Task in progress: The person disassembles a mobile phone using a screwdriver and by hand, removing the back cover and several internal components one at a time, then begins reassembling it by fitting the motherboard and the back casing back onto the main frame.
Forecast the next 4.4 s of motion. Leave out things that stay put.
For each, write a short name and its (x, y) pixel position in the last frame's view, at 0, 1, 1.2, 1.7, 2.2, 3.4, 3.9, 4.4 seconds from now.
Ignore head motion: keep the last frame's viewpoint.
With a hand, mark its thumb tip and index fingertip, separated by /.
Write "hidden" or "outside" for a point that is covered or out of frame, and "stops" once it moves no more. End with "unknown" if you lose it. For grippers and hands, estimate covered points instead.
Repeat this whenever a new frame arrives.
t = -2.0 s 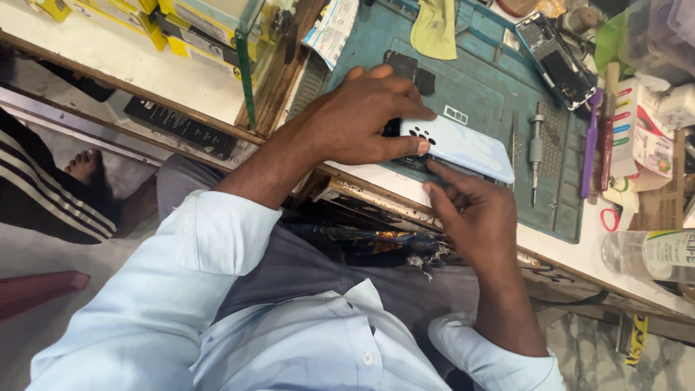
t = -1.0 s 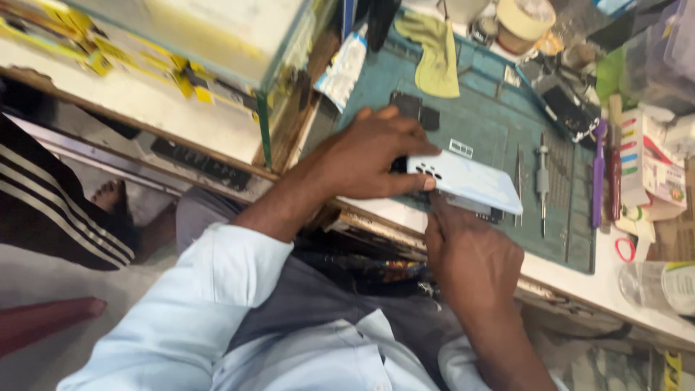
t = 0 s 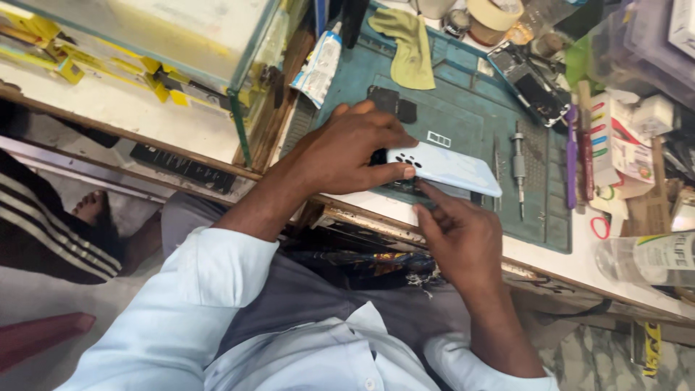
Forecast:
light blue phone back cover: (443, 169) (435, 174) (435, 172) (441, 157) (433, 168) (426, 218) (422, 197) (422, 201)
open phone body with grey battery: (434, 190) (434, 190) (434, 190) (434, 190) (434, 190) (437, 171) (436, 152) (431, 151)
left hand: (409, 177)/(411, 146) (386, 205)/(412, 143) (385, 202)/(414, 136) (385, 114)/(396, 97) (386, 141)/(394, 113) (394, 159)/(394, 142) (382, 131)/(392, 114) (359, 125)/(376, 79)
right hand: (416, 209)/(422, 182) (448, 215)/(448, 162) (441, 211)/(446, 158) (466, 177)/(463, 154) (448, 198)/(452, 159) (450, 245)/(448, 225) (450, 221)/(438, 201) (419, 231)/(436, 206)

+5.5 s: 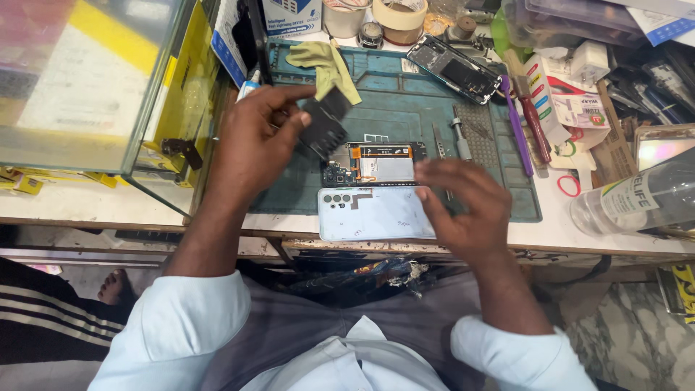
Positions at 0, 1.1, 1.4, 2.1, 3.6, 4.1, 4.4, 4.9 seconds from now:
black motherboard cover plate: (324, 123) (343, 155) (342, 160) (344, 163) (359, 159) (352, 162) stops
grey precision screwdriver: (462, 144) (462, 144) (462, 144) (462, 144) (463, 146) (462, 147) (463, 146) (493, 111)
left hand: (307, 120)/(312, 89) (312, 151)/(321, 133) (324, 171)/(329, 153) (336, 183)/(332, 166) (341, 176)/(343, 158) (344, 182)/(343, 158) stops
right hand: (418, 186)/(420, 173) (359, 190)/(357, 147) (358, 199)/(354, 155) (360, 175)/(360, 168) (458, 138)/(466, 134) (460, 155)/(473, 146) (456, 151)/(471, 136) (491, 118)/(512, 93)

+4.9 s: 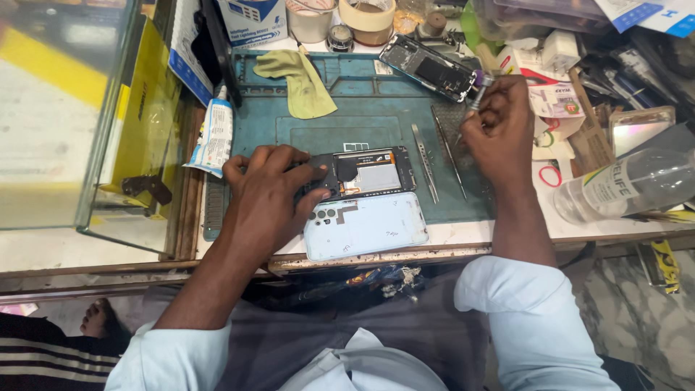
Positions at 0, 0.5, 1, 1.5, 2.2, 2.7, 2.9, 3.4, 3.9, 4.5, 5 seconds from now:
grey precision screwdriver: (471, 109) (455, 124) (462, 120) (339, 114) (333, 133) (333, 139) (332, 139) (346, 139) (346, 162) (359, 162) (352, 169)
left hand: (325, 199)/(321, 173) (324, 200)/(318, 174) (324, 197)/(321, 173) (315, 185)/(315, 162) (314, 195)/(310, 186) (308, 188)/(307, 181) (306, 188)/(306, 181) (306, 200)/(317, 180) (317, 208)/(325, 194) (303, 204)/(326, 190) (311, 208)/(324, 191)
right hand: (469, 115)/(488, 88) (451, 139)/(469, 85) (456, 129)/(481, 73) (339, 133)/(330, 67) (334, 153)/(328, 93) (335, 158)/(335, 105) (334, 160)/(336, 107) (346, 156)/(343, 103) (349, 186)/(329, 143) (348, 182)/(342, 149) (351, 181)/(328, 140)

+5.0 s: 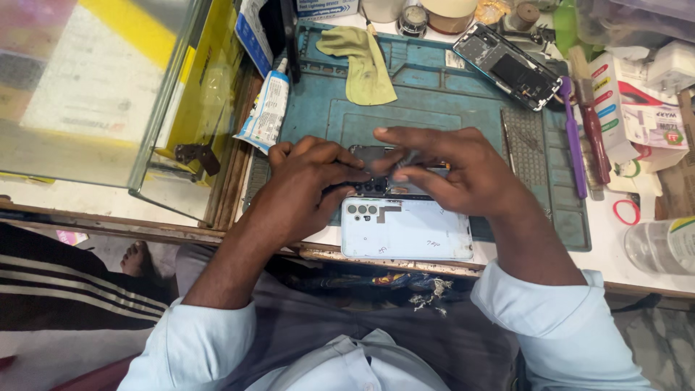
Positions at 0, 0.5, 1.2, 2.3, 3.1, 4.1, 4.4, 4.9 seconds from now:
grey precision screwdriver: (402, 166) (401, 167) (403, 165) (478, 105) (520, 115) (414, 142) (408, 150) (407, 152)
left hand: (349, 197)/(365, 182) (347, 199)/(362, 184) (346, 199)/(361, 183) (340, 195)/(357, 179) (330, 195)/(356, 177) (362, 198)/(354, 174) (363, 196)/(351, 181) (358, 193)/(352, 181)
right hand: (397, 178)/(381, 131) (393, 190)/(373, 130) (389, 196)/(381, 137) (443, 121)/(498, 47) (498, 121)/(515, 79) (393, 161)/(411, 116) (386, 166)/(409, 128) (387, 167)/(409, 130)

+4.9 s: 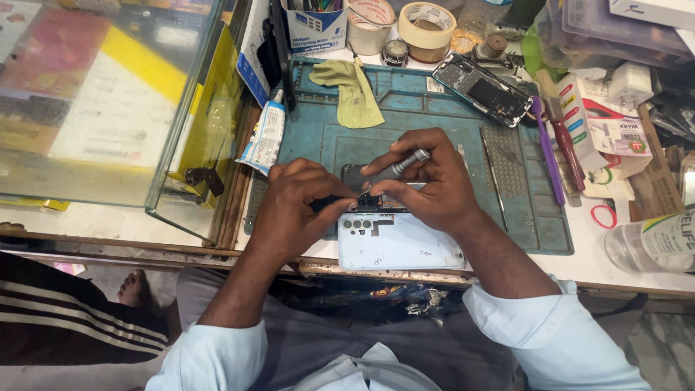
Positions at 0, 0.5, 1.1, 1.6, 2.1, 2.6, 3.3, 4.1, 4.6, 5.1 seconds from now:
grey precision screwdriver: (397, 169) (393, 174) (413, 145) (403, 141) (397, 142) (392, 143) (390, 143) (387, 145) (391, 142) (428, 127)
left hand: (354, 209)/(348, 199) (356, 211)/(349, 199) (365, 217)/(356, 176) (371, 219)/(362, 187) (370, 217)/(363, 188) stops
right hand: (380, 184)/(398, 149) (376, 191)/(394, 157) (389, 160)/(411, 104) (385, 154)/(398, 99) (371, 160)/(383, 101) (378, 158)/(378, 106) (380, 154)/(375, 107) (374, 157)/(379, 110) (385, 157)/(383, 106) (415, 134)/(441, 90)

